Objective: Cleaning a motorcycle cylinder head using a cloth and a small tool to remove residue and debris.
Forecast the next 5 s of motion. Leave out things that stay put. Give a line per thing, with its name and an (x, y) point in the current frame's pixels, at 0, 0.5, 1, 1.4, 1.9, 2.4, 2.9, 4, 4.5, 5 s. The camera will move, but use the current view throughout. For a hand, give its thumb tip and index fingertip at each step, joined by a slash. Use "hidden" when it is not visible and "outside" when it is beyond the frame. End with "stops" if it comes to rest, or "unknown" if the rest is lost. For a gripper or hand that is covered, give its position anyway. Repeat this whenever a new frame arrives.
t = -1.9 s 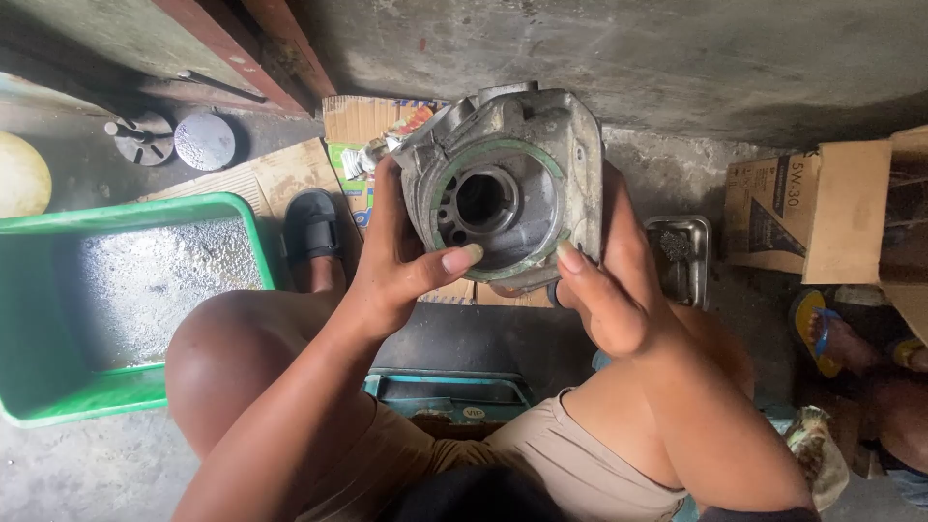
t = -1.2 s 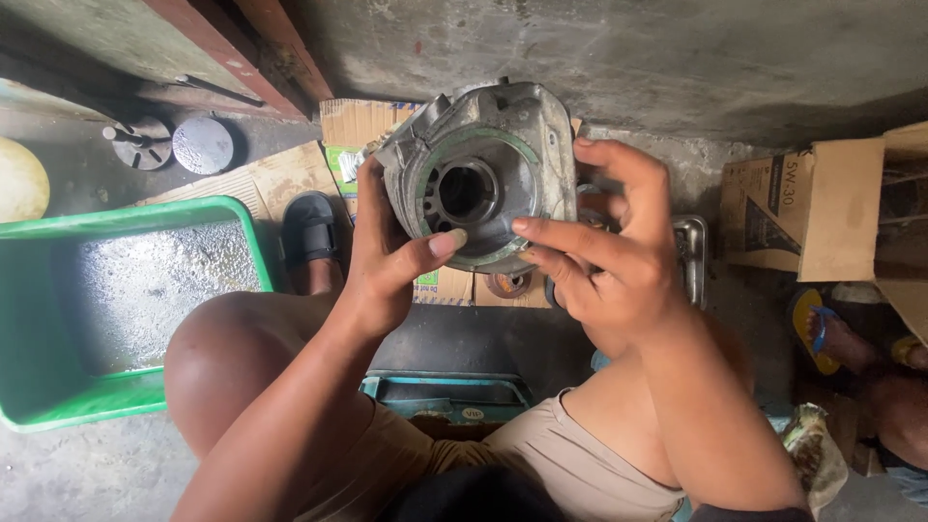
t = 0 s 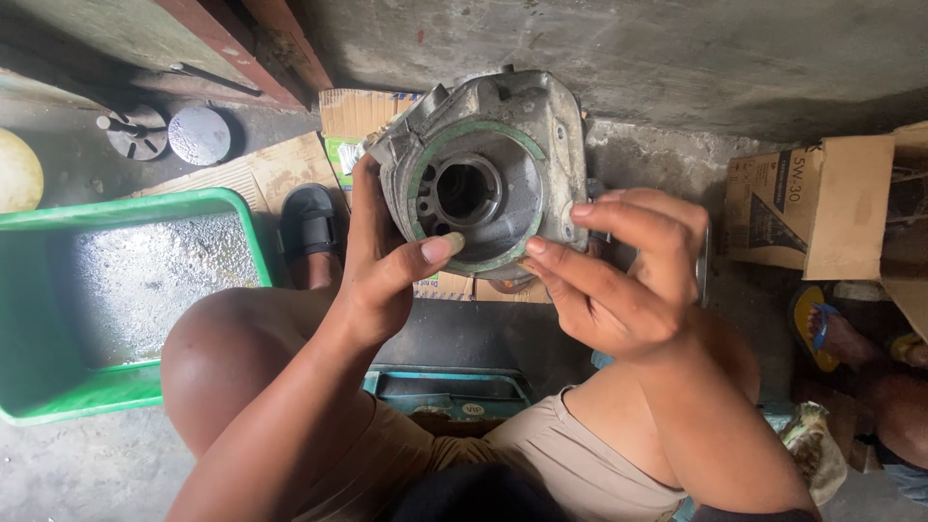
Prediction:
grey metal cylinder head: (480, 174) (481, 177) (484, 180) (482, 179) (487, 183) (482, 174) (482, 174) (491, 162) (540, 167) (570, 165)
small green gasket fragment: hidden hidden hidden hidden hidden (623, 197) (627, 194) (652, 165) (808, 173) (858, 177)
left hand: (443, 246)/(421, 142) (449, 252)/(418, 150) (450, 249)/(421, 145) (452, 248)/(420, 143) (459, 253)/(420, 145) (453, 240)/(420, 152) (451, 240)/(422, 155) (466, 223)/(435, 148) (511, 212)/(490, 158) (542, 202)/(522, 164)
right hand: (529, 255)/(538, 242) (518, 261)/(504, 245) (529, 290)/(534, 249) (538, 253)/(519, 260) (531, 257)/(515, 260) (643, 188)/(646, 179) (635, 182)/(639, 184) (636, 181)/(657, 157) (786, 183)/(813, 175) (835, 190)/(862, 180)

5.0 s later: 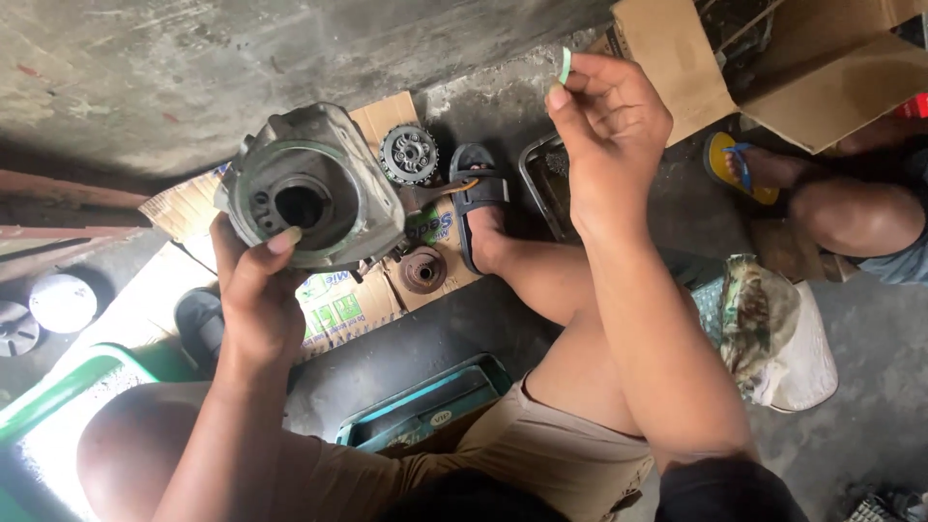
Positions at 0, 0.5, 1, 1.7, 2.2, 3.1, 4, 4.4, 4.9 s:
grey metal cylinder head: (310, 188) (304, 187) (312, 181) (303, 176) (307, 177) (277, 160) (307, 192) (298, 193) (290, 199)
small green gasket fragment: (564, 65) (501, 87) (504, 89) (422, 150) (467, 110) hidden hidden hidden hidden
left hand: (287, 243)/(270, 210) (273, 244)/(261, 204) (294, 230)/(269, 196) (284, 220)/(247, 195) (289, 220)/(249, 200) (260, 203)/(227, 183) (326, 202)/(253, 204) (303, 236)/(250, 193) (283, 284)/(226, 193)
right hand: (554, 87)/(569, 66) (502, 107)/(502, 80) (501, 112)/(510, 87) (443, 141)/(432, 147) (474, 123)/(472, 121) (425, 154)/(423, 153) (445, 192)/(444, 181) (361, 198)/(356, 168) (347, 270)/(376, 137)

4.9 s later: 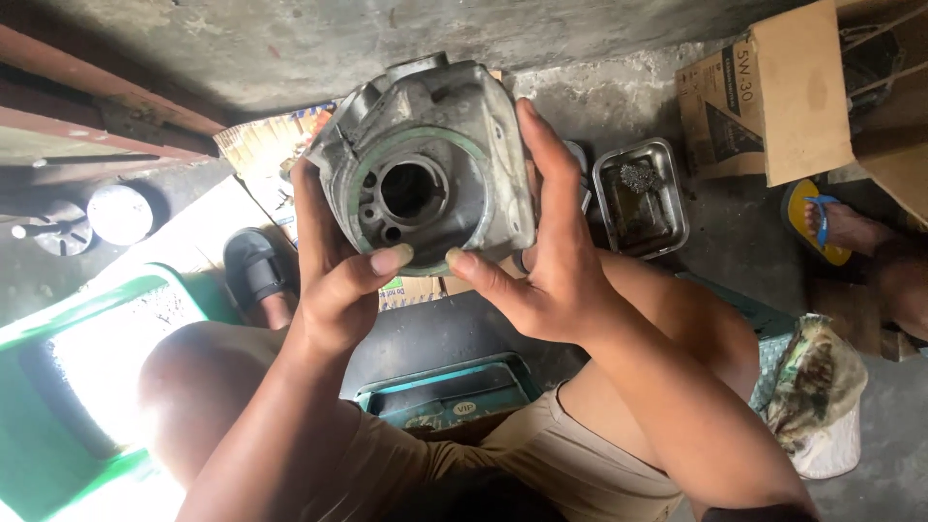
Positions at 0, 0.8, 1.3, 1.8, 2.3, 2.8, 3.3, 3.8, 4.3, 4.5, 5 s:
grey metal cylinder head: (422, 168) (414, 176) (410, 171) (407, 174) (403, 173) (399, 170) (376, 159) (360, 155) (355, 154) (356, 157) (327, 145)
left hand: (395, 257)/(355, 148) (394, 276)/(333, 137) (399, 270)/(323, 137) (399, 268)/(312, 131) (398, 270)/(315, 140) (398, 271)/(307, 139) (338, 270)/(302, 144) (332, 274)/(284, 141) (330, 274)/(279, 153) (335, 267)/(281, 153) (307, 230)/(276, 163)
right hand: (462, 256)/(530, 120) (479, 234)/(532, 141) (470, 234)/(491, 168) (477, 219)/(487, 161) (470, 216)/(472, 152) (462, 219)/(478, 150) (514, 279)/(512, 215) (454, 327)/(422, 256) (462, 299)/(445, 216) (455, 276)/(436, 228) (550, 118)/(528, 111)

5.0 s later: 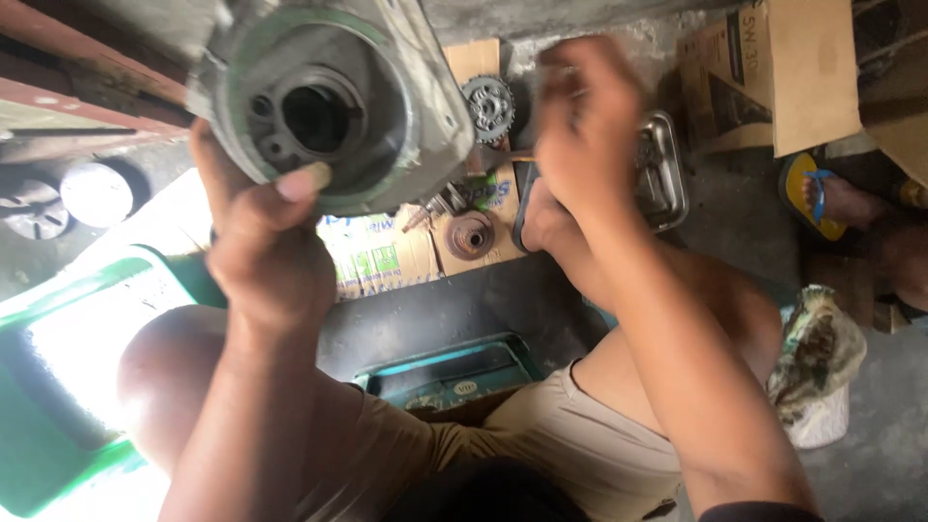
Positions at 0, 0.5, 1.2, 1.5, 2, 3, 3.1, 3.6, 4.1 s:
grey metal cylinder head: (328, 94) (311, 98) (231, 142) (193, 226) (157, 225) (294, 123) (304, 112) (362, 179) (332, 206)
stained patterned cloth: hidden hidden (306, 84) (306, 84) (300, 73) (244, 14) outside (429, 29) (419, 81)
left hand: (308, 190)/(269, 116) (294, 173)/(257, 126) (204, 217)/(171, 133) (175, 291)/(120, 230) (138, 292)/(103, 227) (305, 212)/(229, 113) (290, 202)/(218, 110) (226, 210)/(278, 136) (126, 244)/(229, 132)
right hand: (562, 76)/(539, 68) (499, 207)/(493, 187) (451, 173)/(450, 166) (361, 117)/(350, 102) (329, 93)/(332, 91) (382, 149)/outside (401, 144)/(399, 30) (500, 137)/(482, 131) (536, 175)/(526, 116)

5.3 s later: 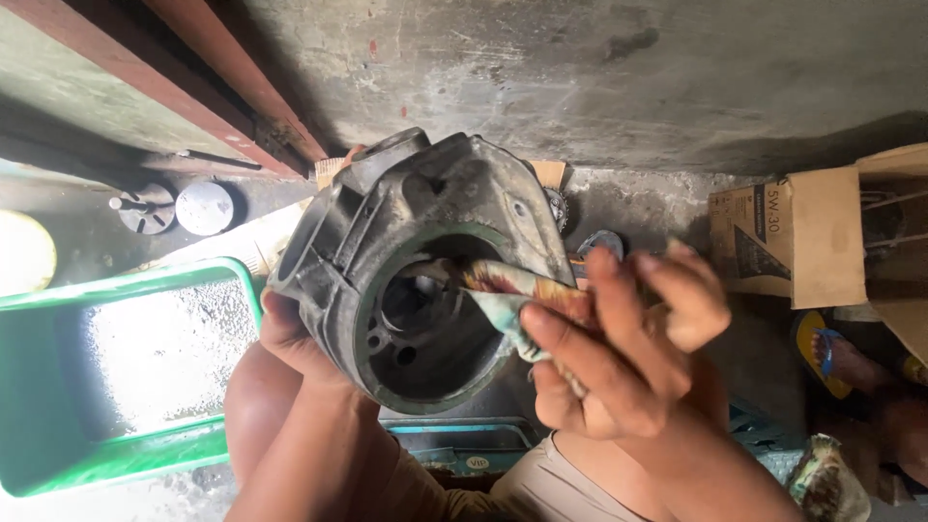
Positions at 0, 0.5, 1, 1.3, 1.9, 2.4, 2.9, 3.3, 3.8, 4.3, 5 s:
grey metal cylinder head: (420, 268) (419, 254) (421, 245) (409, 241) (418, 236) (416, 225) (431, 246) (426, 244) (430, 239) (459, 256) (516, 286)
stained patterned cloth: (519, 297) (530, 289) (507, 279) (491, 273) (490, 276) (489, 257) (567, 246) (520, 254) (535, 247) (516, 281) (534, 331)
left hand: (270, 283)/(316, 221) (272, 279)/(325, 217) (279, 267)/(330, 210) (267, 272)/(325, 196) (281, 263)/(338, 195) (282, 253)/(340, 186) (295, 258)/(350, 202) (289, 258)/(339, 196) (296, 256)/(346, 193) (325, 275)/(380, 190) (360, 275)/(447, 202)
right hand: (543, 366)/(534, 312) (566, 330)/(540, 289) (523, 364)/(504, 312) (510, 356)/(491, 299) (526, 356)/(495, 293) (532, 315)/(487, 257) (625, 299)/(629, 255) (543, 347)/(517, 315) (537, 322)/(539, 295) (498, 363)/(497, 360) (498, 421)/(532, 412)

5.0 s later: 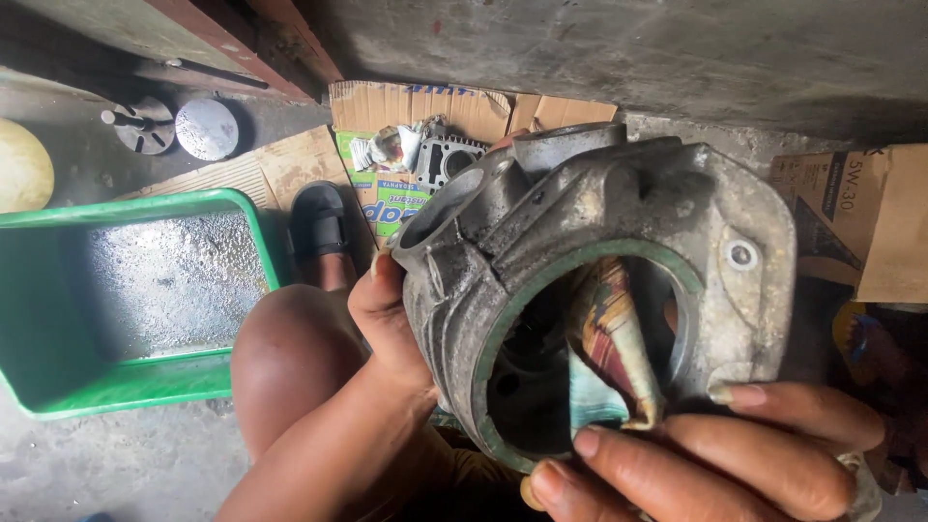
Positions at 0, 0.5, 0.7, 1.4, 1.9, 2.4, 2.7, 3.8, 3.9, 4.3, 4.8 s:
grey metal cylinder head: (587, 290) (569, 275) (566, 270) (561, 302) (564, 296) (530, 285) (512, 235) (530, 187) (522, 185) (537, 157) (574, 165)
stained patterned cloth: (609, 355) (599, 336) (599, 333) (576, 399) (584, 403) (560, 377) (746, 337) (590, 239) (604, 238) (653, 221) (725, 228)
left hand: (391, 260)/(504, 167) (382, 252)/(460, 193) (383, 247)/(467, 187) (361, 261)/(441, 141) (373, 215)/(434, 108) (336, 288)/(426, 96) (355, 257)/(419, 158) (410, 169)/(458, 101) (440, 179)/(445, 84) (495, 146)/(453, 39) (456, 49)/(539, 47)
right hand: (549, 456)/(592, 451) (525, 428)/(547, 431) (561, 431)/(535, 444) (481, 470)/(567, 458) (485, 480)/(565, 461) (553, 496)/(527, 490) (842, 378)/(904, 343) (554, 269)/(572, 224) (555, 243)/(573, 218) (610, 195)/(603, 211) (677, 216)/(672, 221)

